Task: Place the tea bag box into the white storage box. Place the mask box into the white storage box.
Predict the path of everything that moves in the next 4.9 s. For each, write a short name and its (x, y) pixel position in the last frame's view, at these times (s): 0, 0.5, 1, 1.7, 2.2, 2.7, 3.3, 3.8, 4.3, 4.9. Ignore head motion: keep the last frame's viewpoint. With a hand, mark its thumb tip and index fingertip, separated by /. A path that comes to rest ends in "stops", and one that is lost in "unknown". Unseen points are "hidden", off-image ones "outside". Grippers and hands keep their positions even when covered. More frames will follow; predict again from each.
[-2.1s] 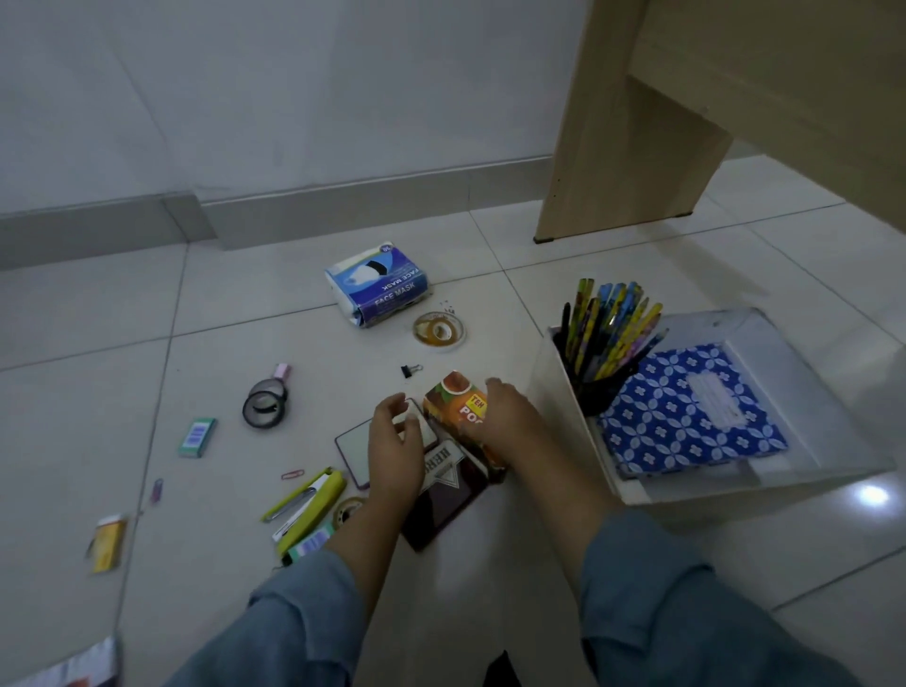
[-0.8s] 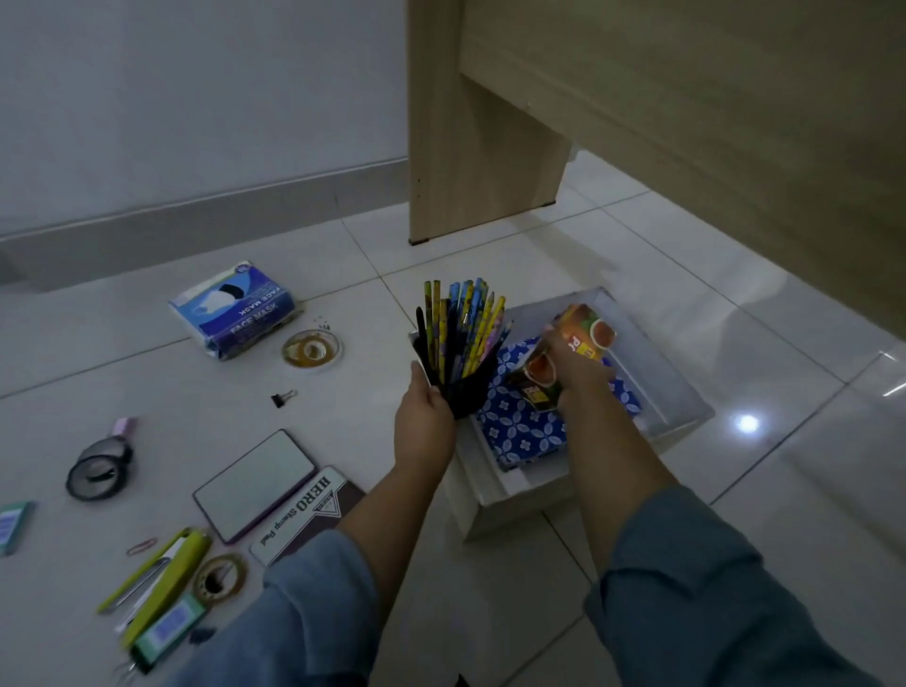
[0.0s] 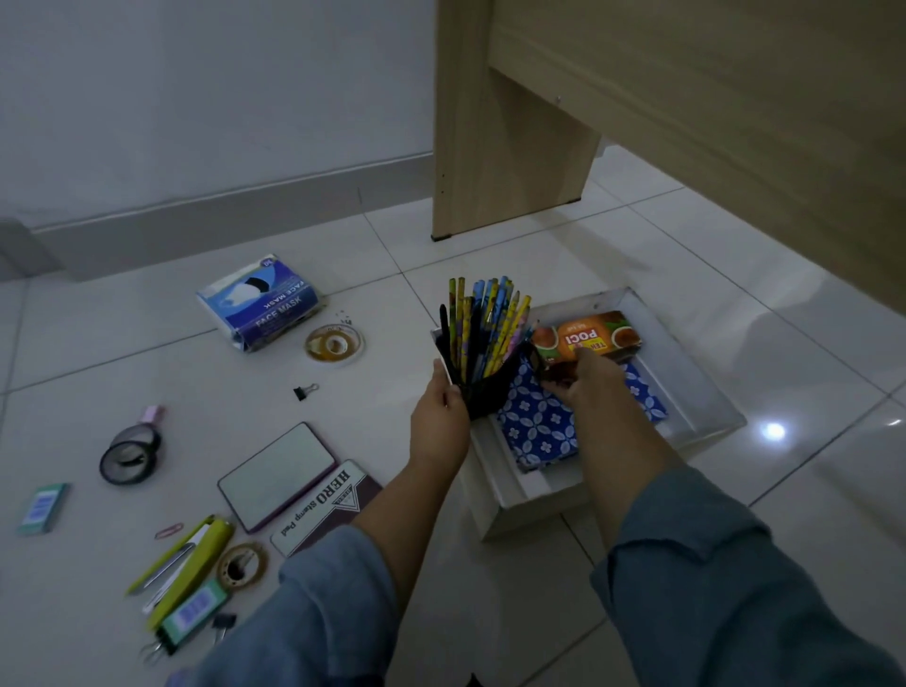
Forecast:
blue face mask box: (259, 300) (259, 300) (256, 297) (248, 302) (369, 289) (634, 353) (603, 407) (655, 400) (637, 405) (637, 405)
Hero stamp pad box: (326, 510) (326, 510) (326, 510) (326, 510) (326, 510) (326, 510) (326, 510) (326, 510) (326, 510) (312, 535)
left hand: (450, 382)/(436, 351) (366, 399)/(363, 381) (240, 308)/(217, 331) (232, 325)/(231, 328) (331, 328)/(300, 312) (513, 384)/(497, 351) (496, 414)/(460, 370) (462, 407)/(464, 360) (464, 426)/(450, 383) (275, 480)/(237, 443)
right hand: (571, 345)/(589, 363) (420, 295)/(414, 285) (362, 393)/(370, 367) (352, 373)/(356, 354) (459, 263)/(438, 277) (664, 350)/(660, 353) (639, 412)/(668, 384) (579, 416)/(591, 369) (574, 366)/(579, 369) (334, 551)/(315, 490)

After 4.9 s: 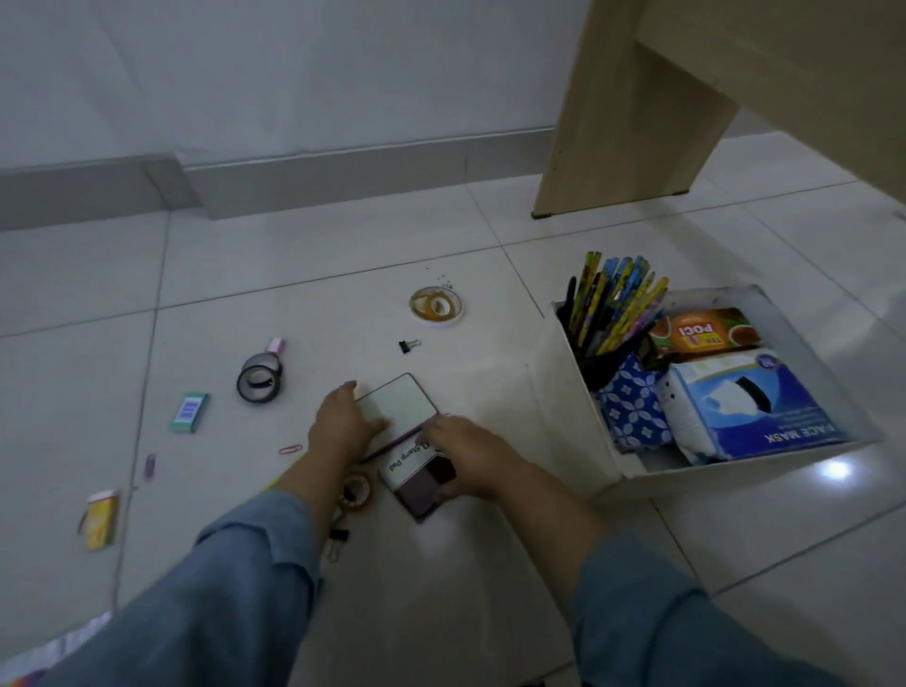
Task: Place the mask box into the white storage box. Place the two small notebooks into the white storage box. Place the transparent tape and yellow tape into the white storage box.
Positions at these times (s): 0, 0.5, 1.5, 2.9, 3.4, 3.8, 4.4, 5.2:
grey pad with purple rim: (392, 412) (402, 417) (426, 361) hidden hidden hidden hidden hidden
Hero stamp pad box: (420, 473) (449, 485) (453, 377) (619, 423) (622, 434) stops
large transparent tape ring: (436, 305) (436, 305) (436, 305) (436, 305) (436, 305) (436, 305) (426, 301) (436, 369)
small yellow tape roll: (440, 305) (440, 305) (440, 305) (440, 305) (440, 305) (440, 305) (431, 303) (442, 372)
left hand: (384, 420)/(351, 382) (404, 429)/(376, 403) (429, 347)/(425, 335) (595, 397)/(563, 356) (597, 396)/(564, 358) (517, 379)/(511, 371) (383, 365)/(379, 355) (431, 348)/(425, 357)
right hand: (439, 491)/(422, 435) (448, 526)/(458, 446) (450, 359)/(431, 367) (621, 426)/(632, 403) (601, 431)/(628, 414) (595, 320)/(594, 339) (422, 312)/(430, 285) (430, 382)/(432, 357)

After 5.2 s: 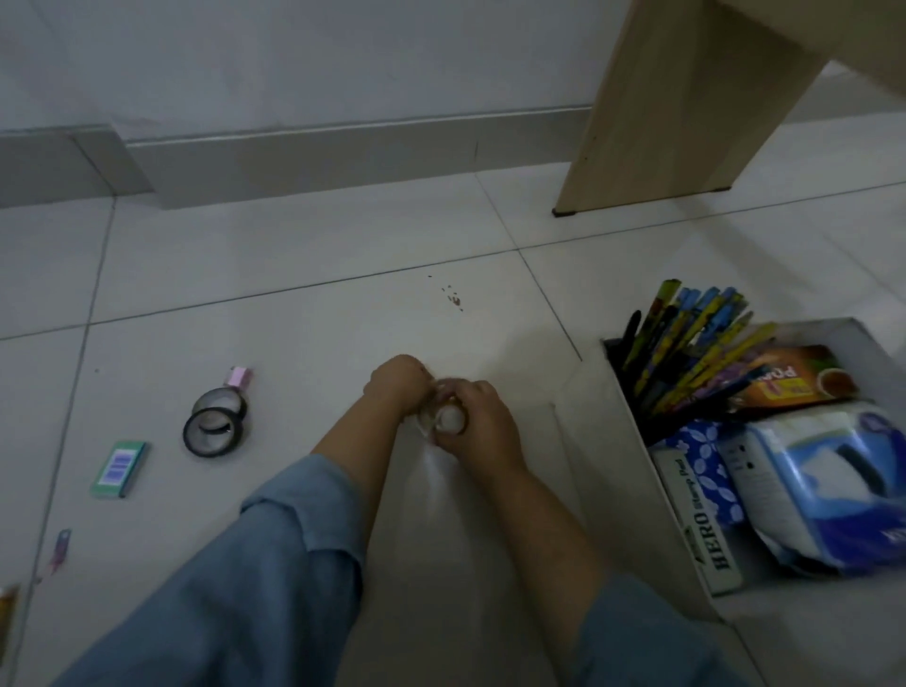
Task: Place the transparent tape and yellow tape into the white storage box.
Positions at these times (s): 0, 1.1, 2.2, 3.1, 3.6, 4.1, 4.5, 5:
large transparent tape ring: (440, 411) (339, 439) (329, 432) (325, 444) (309, 442) (311, 440) (426, 386) (631, 446)
small yellow tape roll: (449, 416) (486, 451) (407, 494) (401, 513) (375, 529) (398, 520) (562, 443) (691, 522)
small yellow tape roll: hidden (422, 457) (421, 473) (409, 483) (378, 498) (399, 485) (569, 397) (679, 490)
left hand: (434, 384)/(427, 393) (298, 453)/(309, 450) (283, 443)/(291, 439) (284, 453)/(293, 449) (269, 454)/(275, 449) (266, 451)/(273, 446) (385, 410)/(404, 408) (576, 450)/(588, 458)
right hand: (433, 432)/(436, 399) (492, 443)/(478, 417) (402, 489)/(417, 461) (394, 508)/(412, 503) (372, 517)/(389, 484) (412, 496)/(409, 483) (545, 438)/(544, 410) (677, 521)/(678, 499)

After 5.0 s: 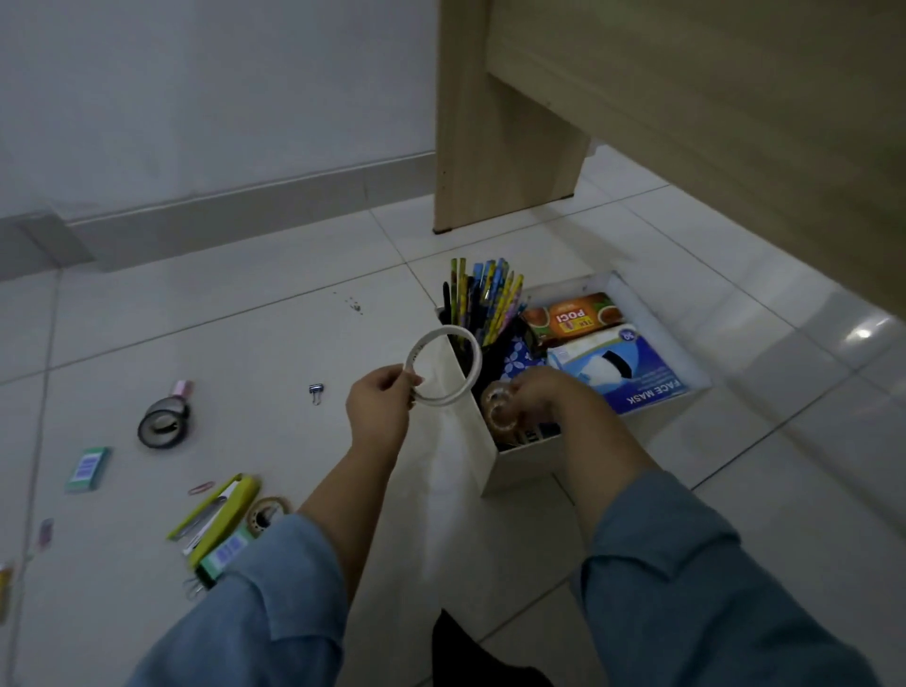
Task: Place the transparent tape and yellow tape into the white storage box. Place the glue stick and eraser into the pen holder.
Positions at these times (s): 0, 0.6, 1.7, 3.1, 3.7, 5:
large transparent tape ring: (443, 364) (469, 361) hidden hidden hidden (648, 370)
small yellow tape roll: (503, 414) (503, 436) stops
small yellow tape roll: (497, 397) (497, 424) stops
brownish tape roll: (269, 514) (269, 514) (269, 514) (267, 508) (276, 469) hidden
yellow eraser: outside outside outside outside (102, 498) (473, 347)
left hand: (408, 373)/(421, 379) (434, 363)/(442, 367) (468, 382)/(455, 352) (67, 558)/(31, 542) (106, 508)/(87, 492) (482, 354)/(464, 316)
right hand: (499, 418)/(509, 409) (513, 370)/(515, 385) (563, 364)/(593, 341) (248, 523)/(246, 495) (250, 469)/(259, 457) (485, 323)/(481, 320)

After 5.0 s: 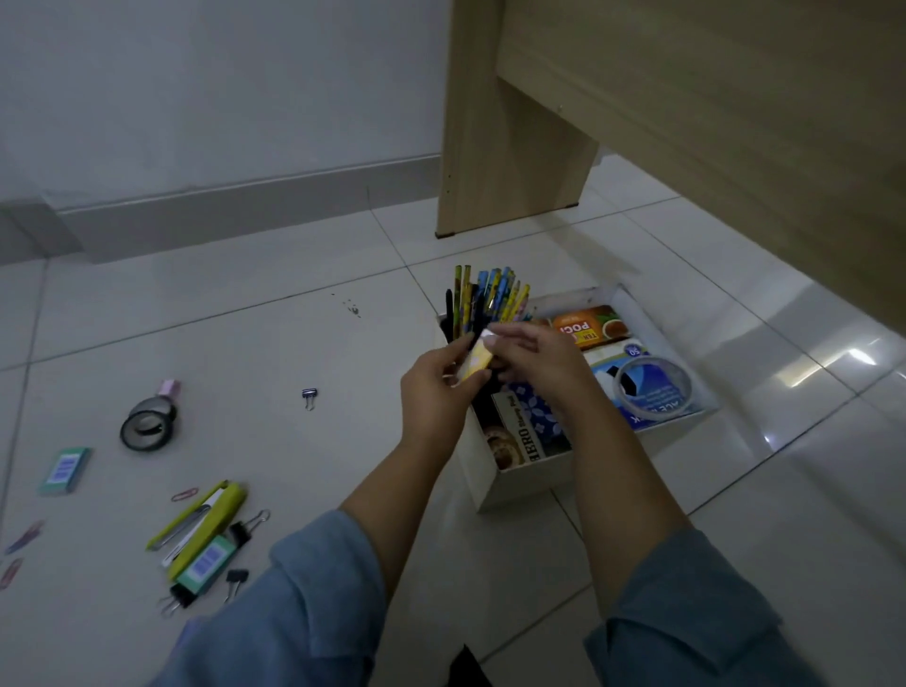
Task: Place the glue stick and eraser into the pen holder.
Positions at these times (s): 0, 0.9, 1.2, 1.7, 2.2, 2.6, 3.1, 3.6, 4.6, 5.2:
green eraser with barcode: (207, 564) (207, 564) (207, 564) (216, 550) (203, 562) (214, 531) (377, 352) (476, 328) (467, 320) (468, 328)
blue eraser: (187, 654) (187, 654) (187, 654) (187, 654) (189, 673) (248, 589) (454, 326) (508, 318) (485, 342) hidden
left hand: (485, 366)/(468, 326) (446, 395)/(444, 361) (325, 445)/(329, 429) (220, 545)/(209, 505) (208, 569)/(215, 528) (224, 539)/(215, 493) (372, 344)/(370, 326) (469, 328)/(477, 307) (459, 324)/(454, 288) (454, 350)/(449, 327)
right hand: (489, 335)/(485, 330) (474, 335)/(474, 343) (331, 388)/(326, 384) (239, 562)/(239, 555) (214, 676)/(202, 666) (249, 606)/(237, 583) (452, 313)/(444, 308) (514, 309)/(511, 296) (495, 315)/(489, 291) (468, 321)/(475, 317)

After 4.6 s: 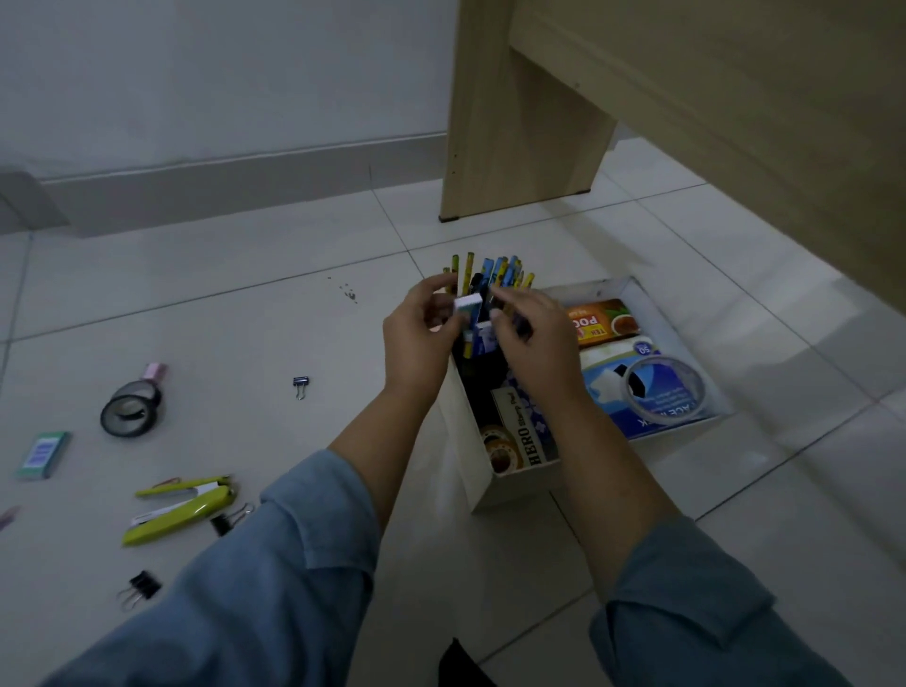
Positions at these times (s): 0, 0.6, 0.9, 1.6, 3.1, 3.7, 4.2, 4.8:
green eraser with barcode: (467, 312) (467, 321) (468, 313) (461, 339) hidden hidden hidden hidden
green eraser with barcode: (42, 455) (42, 455) (42, 455) (42, 455) (38, 446) (74, 401) (399, 324) (488, 332)
small pink eraser: (153, 373) (153, 373) (153, 373) (153, 373) hidden (227, 377) (471, 308) (520, 330)
left hand: (458, 315)/(454, 277) (453, 343)/(448, 318) (450, 340)/(451, 316) (450, 338)/(451, 316) (49, 460)/(15, 437) (74, 398)/(58, 377) (397, 327)/(396, 292) (481, 336)/(482, 312)
right hand: (498, 308)/(492, 281) (468, 313)/(476, 309) (478, 298)/(485, 296) (471, 336)/(472, 345) (175, 379)/(131, 353) (216, 374)/(213, 366) (474, 307)/(474, 289) (523, 323)/(532, 313)

